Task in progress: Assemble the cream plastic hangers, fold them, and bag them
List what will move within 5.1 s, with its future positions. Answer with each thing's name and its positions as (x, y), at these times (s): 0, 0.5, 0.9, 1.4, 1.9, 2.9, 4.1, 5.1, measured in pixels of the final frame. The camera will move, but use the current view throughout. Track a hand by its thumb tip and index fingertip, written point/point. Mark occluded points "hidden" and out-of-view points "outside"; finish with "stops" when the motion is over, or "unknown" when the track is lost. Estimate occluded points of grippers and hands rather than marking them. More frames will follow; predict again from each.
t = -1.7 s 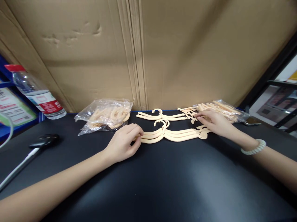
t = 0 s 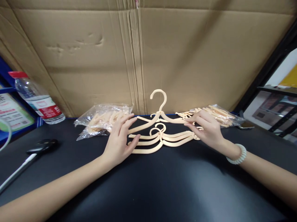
cream plastic hanger: (160, 115) (160, 122) (159, 123) (158, 121) (159, 122) (159, 124) (164, 128) (159, 122)
cream hanger end clip: hidden hidden hidden (188, 118) (196, 116) (195, 122) (192, 123) (196, 119)
left hand: (137, 133)/(138, 120) (140, 137)/(141, 136) (141, 137)/(142, 137) (141, 137)/(141, 136) (141, 138)/(142, 137) (140, 138)/(141, 140) stops
right hand: (187, 122)/(187, 125) (194, 117)/(190, 117) (193, 124)/(186, 127) (190, 122)/(185, 123) (195, 115)/(191, 114) (191, 124)/(192, 126) (189, 128)/(192, 132) (188, 128)/(193, 128)

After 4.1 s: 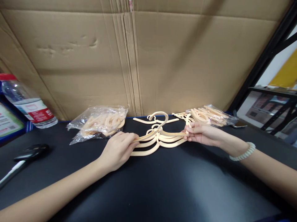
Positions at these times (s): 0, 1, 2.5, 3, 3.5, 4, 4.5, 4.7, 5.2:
cream plastic hanger: (160, 129) (154, 124) (158, 141) (158, 140) (158, 142) stops
cream hanger end clip: (188, 123) (191, 119) (195, 137) (196, 137) (196, 140) (197, 140) stops
left hand: (136, 140)/(138, 142) (137, 141)/(139, 141) (138, 150)/(137, 155) (136, 147)/(136, 152) (137, 150)/(136, 154) (137, 150)/(136, 154) (136, 149)/(136, 152) (137, 148)/(137, 153) (138, 149)/(138, 154)
right hand: (184, 129)/(188, 132) (184, 129)/(189, 129) (195, 132)/(197, 134) (195, 133)/(197, 135) (190, 145)/(188, 137) (186, 142)/(180, 134) (187, 140)/(180, 134) (191, 129)/(183, 127) (192, 125)/(187, 126)

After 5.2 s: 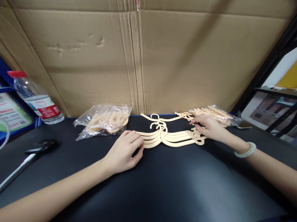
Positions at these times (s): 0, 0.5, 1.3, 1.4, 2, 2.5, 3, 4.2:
cream plastic hanger: (159, 120) (159, 120) (159, 120) (159, 120) (159, 116) (162, 117) (157, 122) (157, 145)
left hand: (142, 146)/(141, 151) (142, 146)/(142, 151) (141, 147)/(141, 152) (141, 147)/(141, 152) (140, 146)/(141, 151) (139, 138)/(142, 124) (141, 139)/(144, 137) (143, 143)/(140, 142)
right hand: (196, 125)/(190, 126) (195, 124)/(190, 126) (186, 123)/(181, 121) (182, 124)/(176, 120) (178, 116)/(175, 118) (186, 126)/(185, 127) (198, 114)/(193, 115) (193, 123)/(187, 122)

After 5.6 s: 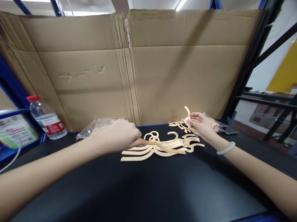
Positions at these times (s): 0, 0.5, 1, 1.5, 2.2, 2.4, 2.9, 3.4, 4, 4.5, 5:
cream plastic hanger: (157, 146) (149, 143) (146, 142) (148, 145) (145, 143) (145, 143) (147, 144) (147, 145) (139, 135) (151, 145) (153, 153)
cream hanger end clip: (187, 117) (180, 126) (185, 121) (178, 130) (179, 129) (179, 129) (176, 132) (175, 131) (176, 131) (185, 147) (189, 150)
left hand: (145, 141)/(129, 142) (131, 154)/(127, 163) (130, 154)/(129, 162) (131, 156)/(131, 162) (130, 155)/(131, 160) (130, 155)/(131, 159) (130, 156)/(132, 159) (130, 156)/(132, 158) (128, 150)/(130, 154) (135, 159)/(133, 161) (134, 161)/(137, 160)
right hand: (185, 120)/(190, 116) (177, 130)/(181, 129) (181, 126)/(180, 125) (175, 139)/(179, 140) (178, 136)/(177, 136) (178, 137)/(180, 138) (175, 142)/(179, 143) (172, 142)/(179, 141) (174, 135)/(173, 136) (187, 143)/(186, 143) (192, 147)/(194, 147)

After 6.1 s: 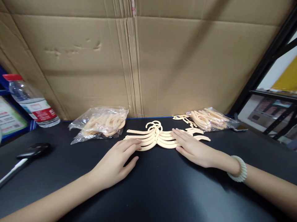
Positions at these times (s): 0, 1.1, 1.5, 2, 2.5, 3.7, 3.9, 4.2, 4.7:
cream hanger end clip: (180, 117) (180, 117) (180, 117) (180, 117) (180, 117) (180, 117) (180, 117) (180, 117) (184, 111)
left hand: (135, 157)/(143, 151) (137, 158)/(145, 150) (138, 159)/(147, 148) (137, 157)/(148, 148) (137, 158)/(147, 151) (135, 158)/(142, 159) stops
right hand: (176, 148)/(171, 133) (176, 146)/(171, 132) (176, 145)/(171, 131) (176, 145)/(168, 133) (178, 145)/(166, 141) (176, 143)/(167, 140) (186, 126)/(181, 124) (194, 116)/(189, 117) (191, 114)/(185, 115)

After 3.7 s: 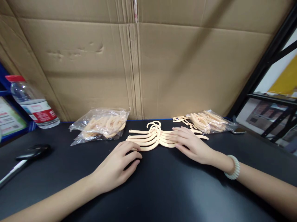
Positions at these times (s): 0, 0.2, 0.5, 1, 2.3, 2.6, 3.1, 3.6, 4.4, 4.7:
cream plastic hanger: (159, 142) (159, 142) (159, 142) (159, 142) (157, 137) (163, 142) (176, 139) (178, 141) (178, 145) (179, 150)
cream hanger end clip: (201, 137) (201, 137) (201, 137) (201, 137) (196, 136) (213, 146) (210, 145) (209, 145) stops
cream hanger end clip: (180, 118) (180, 118) (180, 118) (184, 114) (122, 147) (118, 146) (120, 143) (124, 141) (125, 142) (123, 144)
left hand: (136, 160)/(142, 161) (136, 160)/(142, 162) (136, 160)/(142, 162) (134, 161)/(141, 162) (138, 151)/(136, 155) (139, 152)/(135, 155) (136, 149)/(132, 150) (134, 152)/(133, 150) (134, 155)/(131, 156) (136, 159)/(131, 158)
right hand: (177, 145)/(167, 141) (186, 128)/(181, 126) (194, 118)/(189, 119) (191, 116)/(185, 117) (163, 141)/(166, 143) (169, 147)/(172, 148) (178, 143)/(176, 145) (181, 145)/(177, 144) (180, 147)/(174, 146) (181, 151)/(175, 152)

